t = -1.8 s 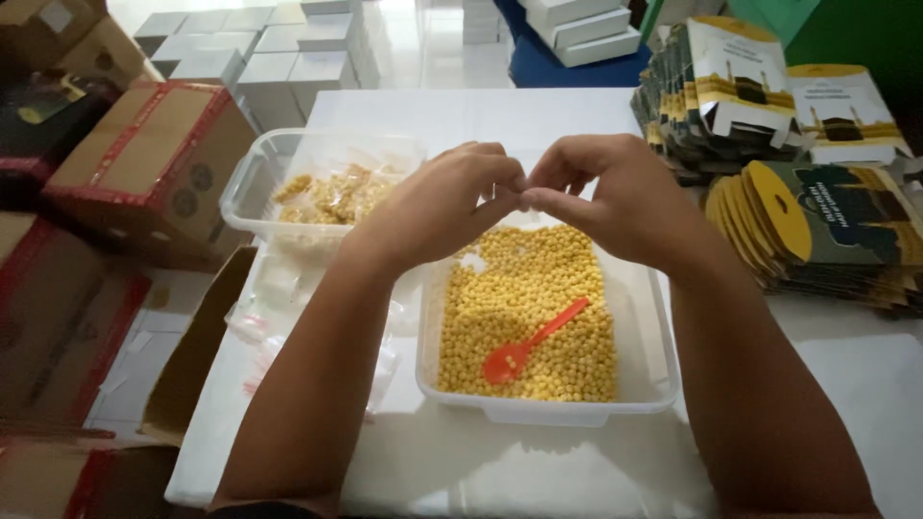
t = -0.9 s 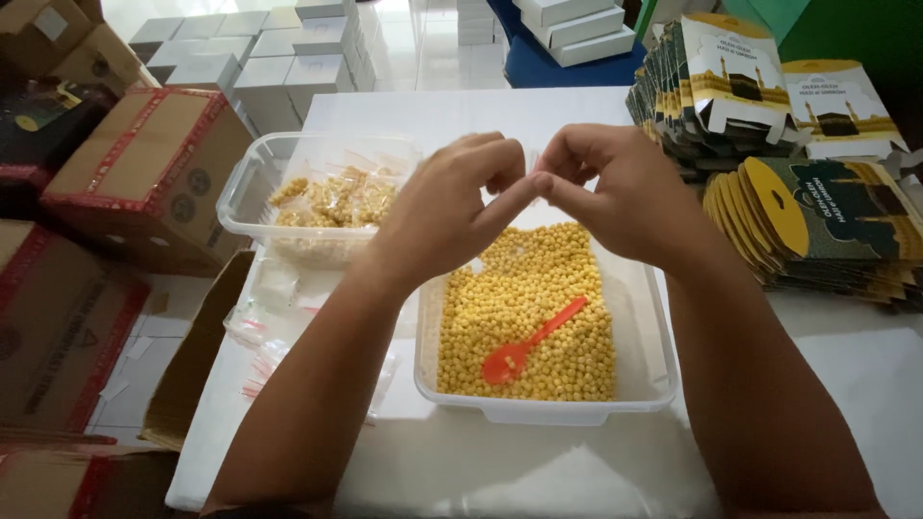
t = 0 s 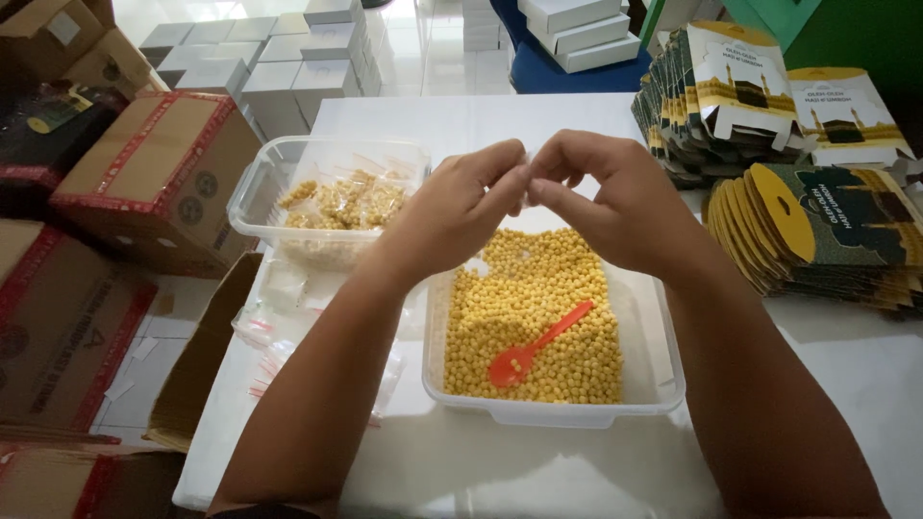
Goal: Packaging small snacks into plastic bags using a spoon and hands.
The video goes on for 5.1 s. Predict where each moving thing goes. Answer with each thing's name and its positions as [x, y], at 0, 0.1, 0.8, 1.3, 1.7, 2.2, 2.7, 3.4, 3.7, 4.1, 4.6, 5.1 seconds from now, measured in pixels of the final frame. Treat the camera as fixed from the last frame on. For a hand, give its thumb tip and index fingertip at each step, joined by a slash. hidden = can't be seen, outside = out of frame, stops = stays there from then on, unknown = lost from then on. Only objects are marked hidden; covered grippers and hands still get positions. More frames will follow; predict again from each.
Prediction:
red plastic spoon: [532, 349] [532, 349] [532, 349] [532, 349] [532, 349] [532, 349] [532, 349] [532, 349] [532, 349] [532, 349] [528, 355] [503, 307]
small clear zip bag: [525, 176] [526, 181] [537, 178] [531, 181] [540, 185] [539, 181] [538, 181] [540, 182] [543, 184] [541, 176] [525, 185] [520, 189]
left hand: [529, 169]/[518, 205] [517, 182]/[510, 206] [528, 180]/[538, 188] [522, 178]/[510, 210] [534, 185]/[530, 197] [548, 217]/[549, 153] [549, 216]/[547, 155] [566, 194]/[547, 163] [572, 208]/[556, 170] [558, 199]/[539, 157] [549, 206]/[531, 166] [546, 209]/[531, 168]
right hand: [531, 185]/[526, 193] [530, 188]/[533, 197] [538, 165]/[544, 190] [546, 185]/[550, 194] [552, 174]/[559, 183] [553, 169]/[562, 189] [548, 183]/[558, 185] [538, 172]/[560, 184] [539, 179]/[569, 184] [561, 167]/[575, 166] [558, 344]/[564, 333] [514, 299]/[527, 306]

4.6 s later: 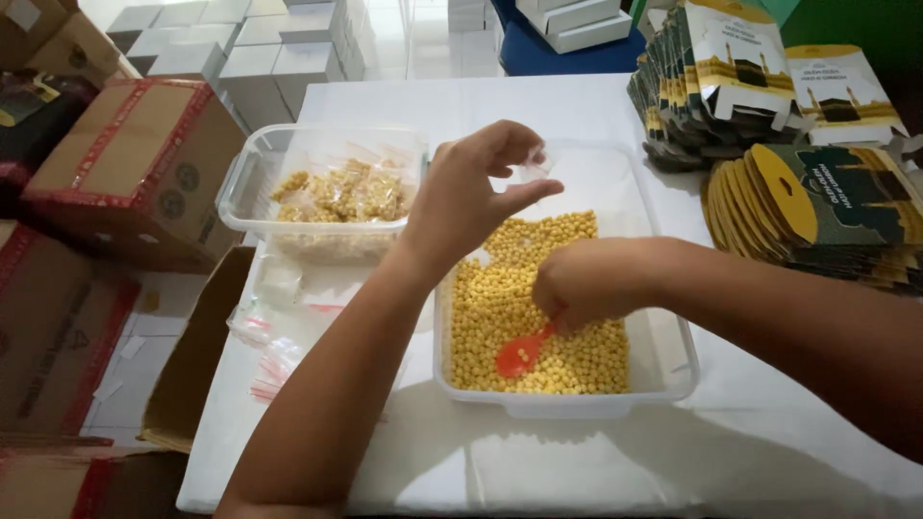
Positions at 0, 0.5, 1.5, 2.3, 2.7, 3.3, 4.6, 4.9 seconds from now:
red plastic spoon: [537, 342] [507, 295] [626, 193] [595, 199] [591, 194] [590, 188] [642, 138] [624, 159]
small clear zip bag: [532, 169] [527, 172] [531, 192] [546, 207] [546, 202] [537, 192] [538, 168] [546, 192]
left hand: [558, 190]/[538, 148] [555, 192]/[538, 151] [563, 216]/[542, 181] [578, 234]/[563, 197] [577, 226]/[564, 190] [577, 218]/[559, 184] [563, 184]/[547, 153] [573, 210]/[559, 178]
right hand: [565, 330]/[570, 318] [519, 285]/[531, 292] [654, 180]/[679, 189] [613, 187]/[629, 196] [606, 194]/[626, 184] [603, 184]/[621, 187] [664, 140]/[689, 143] [650, 139]/[682, 163]

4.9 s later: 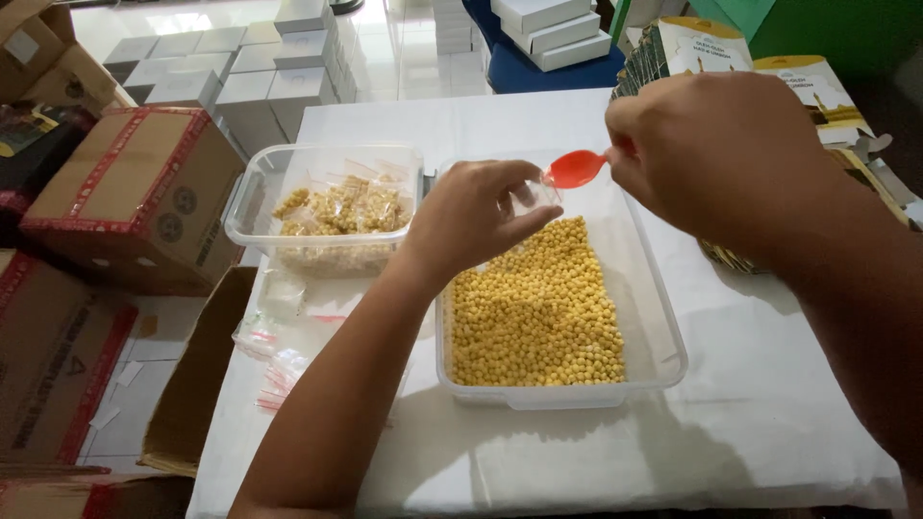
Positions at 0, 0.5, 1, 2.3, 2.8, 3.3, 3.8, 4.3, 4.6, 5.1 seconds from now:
red plastic spoon: [601, 160] [541, 278] [542, 282] [630, 149] [549, 335] [565, 276] [619, 166] [615, 171] [615, 166] [612, 193]
small clear zip bag: [535, 196] [517, 150] [516, 162] [536, 192] [514, 165] [516, 173] [534, 200] [528, 202] [531, 200] [527, 192]
left hand: [560, 212]/[546, 183] [547, 161]/[520, 136] [546, 170]/[533, 146] [556, 198]/[551, 176] [529, 148]/[531, 134] [540, 175]/[533, 165] [559, 219]/[542, 188] [561, 216]/[546, 190] [561, 217]/[543, 189] [549, 199]/[534, 187]
right hand: [627, 143]/[658, 164] [550, 267]/[545, 274] [543, 261]/[561, 268] [680, 149]/[694, 169] [556, 313]/[570, 310] [580, 267]/[596, 276] [640, 162]/[650, 157] [632, 166]/[644, 168] [633, 161]/[644, 159] [631, 189]/[640, 188]

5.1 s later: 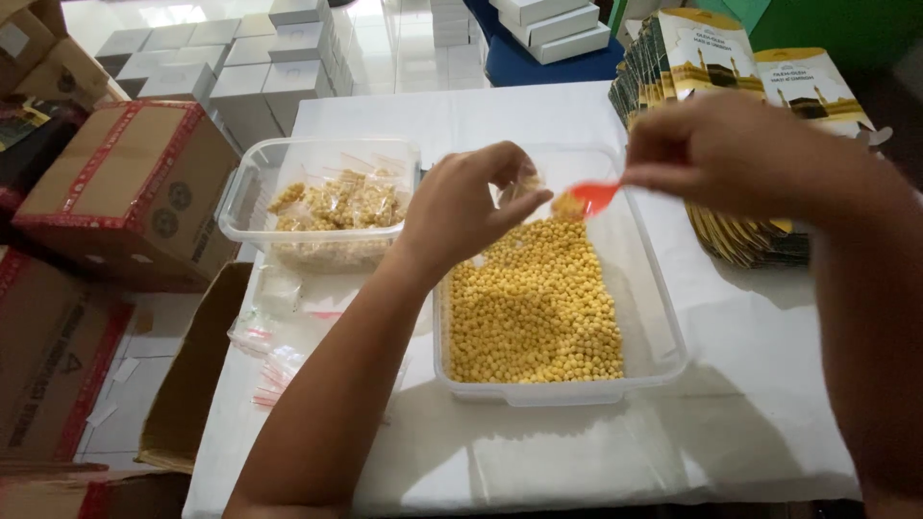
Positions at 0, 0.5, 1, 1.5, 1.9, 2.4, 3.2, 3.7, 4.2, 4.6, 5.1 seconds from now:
red plastic spoon: [610, 190] [537, 317] stops
small clear zip bag: hidden hidden hidden hidden hidden hidden [359, 395] [414, 199] [548, 164] [551, 136] [532, 162]
left hand: [546, 197]/[530, 184] [551, 198]/[515, 183] [526, 146]/[524, 159] [526, 155]/[523, 162] [521, 167]/[510, 146] [328, 186]/[308, 152] [360, 410]/[348, 416] [410, 216]/[424, 189] [547, 156]/[575, 107] [532, 170]/[550, 111] [501, 144]/[514, 80]
right hand: [629, 186]/[638, 185] [549, 187]/[556, 184] [545, 157]/[550, 164] [539, 158]/[544, 162] [541, 150]/[548, 156] [523, 174]/[546, 188] [523, 181]/[547, 190] [524, 180]/[539, 184] [548, 192]/[553, 186] [550, 154]/[545, 131] [544, 162]/[548, 176]

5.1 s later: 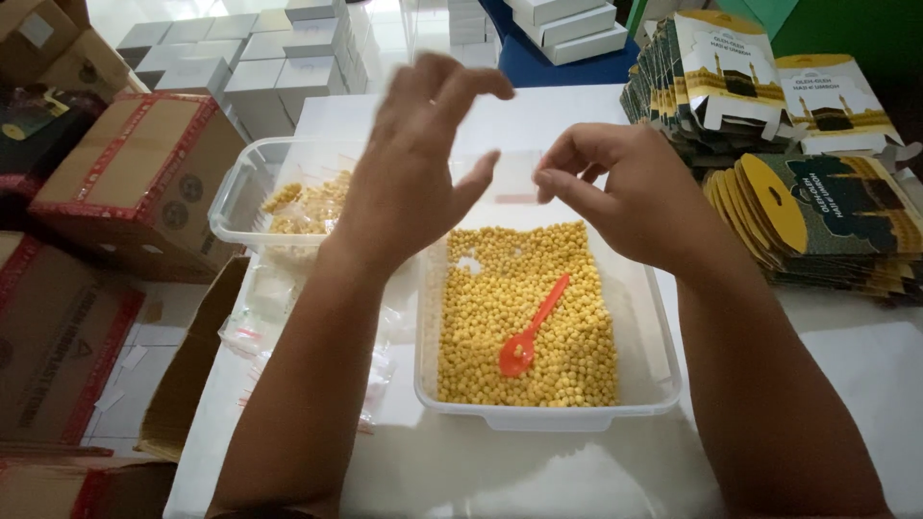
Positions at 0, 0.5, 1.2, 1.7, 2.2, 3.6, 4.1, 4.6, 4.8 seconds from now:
red plastic spoon: [531, 332] [531, 332] [531, 332] [531, 332] [531, 332] [533, 333] [545, 362] [516, 326] [515, 311]
small clear zip bag: [524, 176] [531, 187] [540, 173] [554, 162] [543, 165] [521, 178] stops
left hand: [490, 157]/[501, 92] [547, 166]/[536, 206] [530, 182]/[509, 187] [536, 171]/[532, 176] [561, 185]/[555, 137] [548, 191]/[545, 150] [542, 200]/[539, 152] stops
right hand: [536, 177]/[539, 191] [525, 195]/[523, 195] [548, 179]/[564, 190] [557, 163]/[560, 176] [541, 151]/[575, 186] [543, 311]/[542, 307] [557, 352]/[563, 357] [524, 320]/[529, 326] [522, 298]/[533, 310]

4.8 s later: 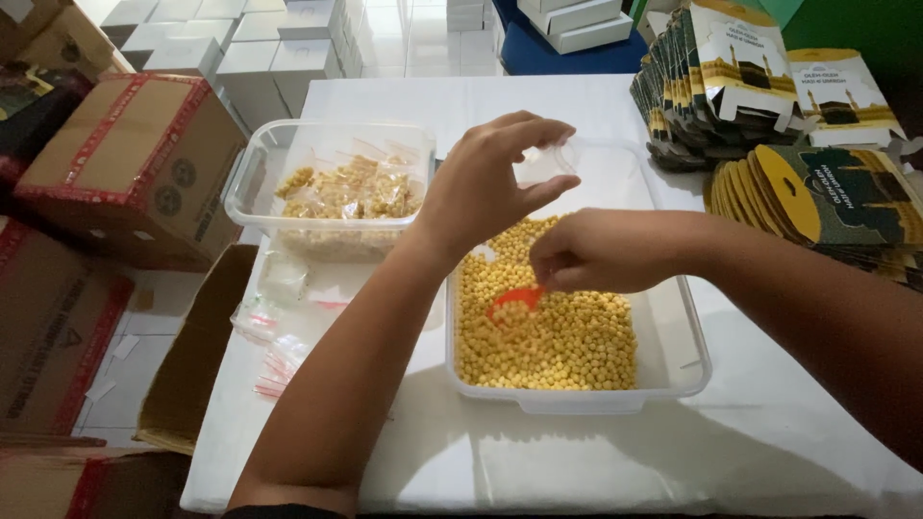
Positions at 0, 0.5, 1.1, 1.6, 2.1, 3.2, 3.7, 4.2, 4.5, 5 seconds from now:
red plastic spoon: [537, 294] [630, 202] [648, 152] [591, 236] [556, 301] [658, 152] [675, 124] [545, 330] [552, 307] [663, 163]
small clear zip bag: [549, 163] [545, 181] [554, 190] [546, 131] [544, 121] [562, 182] [561, 164] [547, 146] [535, 137] [550, 172]
left hand: [570, 180]/[569, 131] [576, 199]/[568, 166] [580, 209]/[573, 182] [567, 135]/[566, 105] [562, 132]/[560, 107] [582, 204]/[578, 167] [575, 181]/[578, 157] [562, 139]/[572, 103] [555, 136]/[564, 104] [578, 193]/[584, 153]
right hand: [545, 281]/[555, 294] [649, 197]/[652, 206] [660, 147]/[673, 156] [596, 221]/[616, 236] [567, 290]/[581, 302] [670, 151]/[688, 160] [700, 138]/[713, 135] [558, 317]/[566, 326] [565, 294]/[569, 308] [682, 166]/[681, 165]

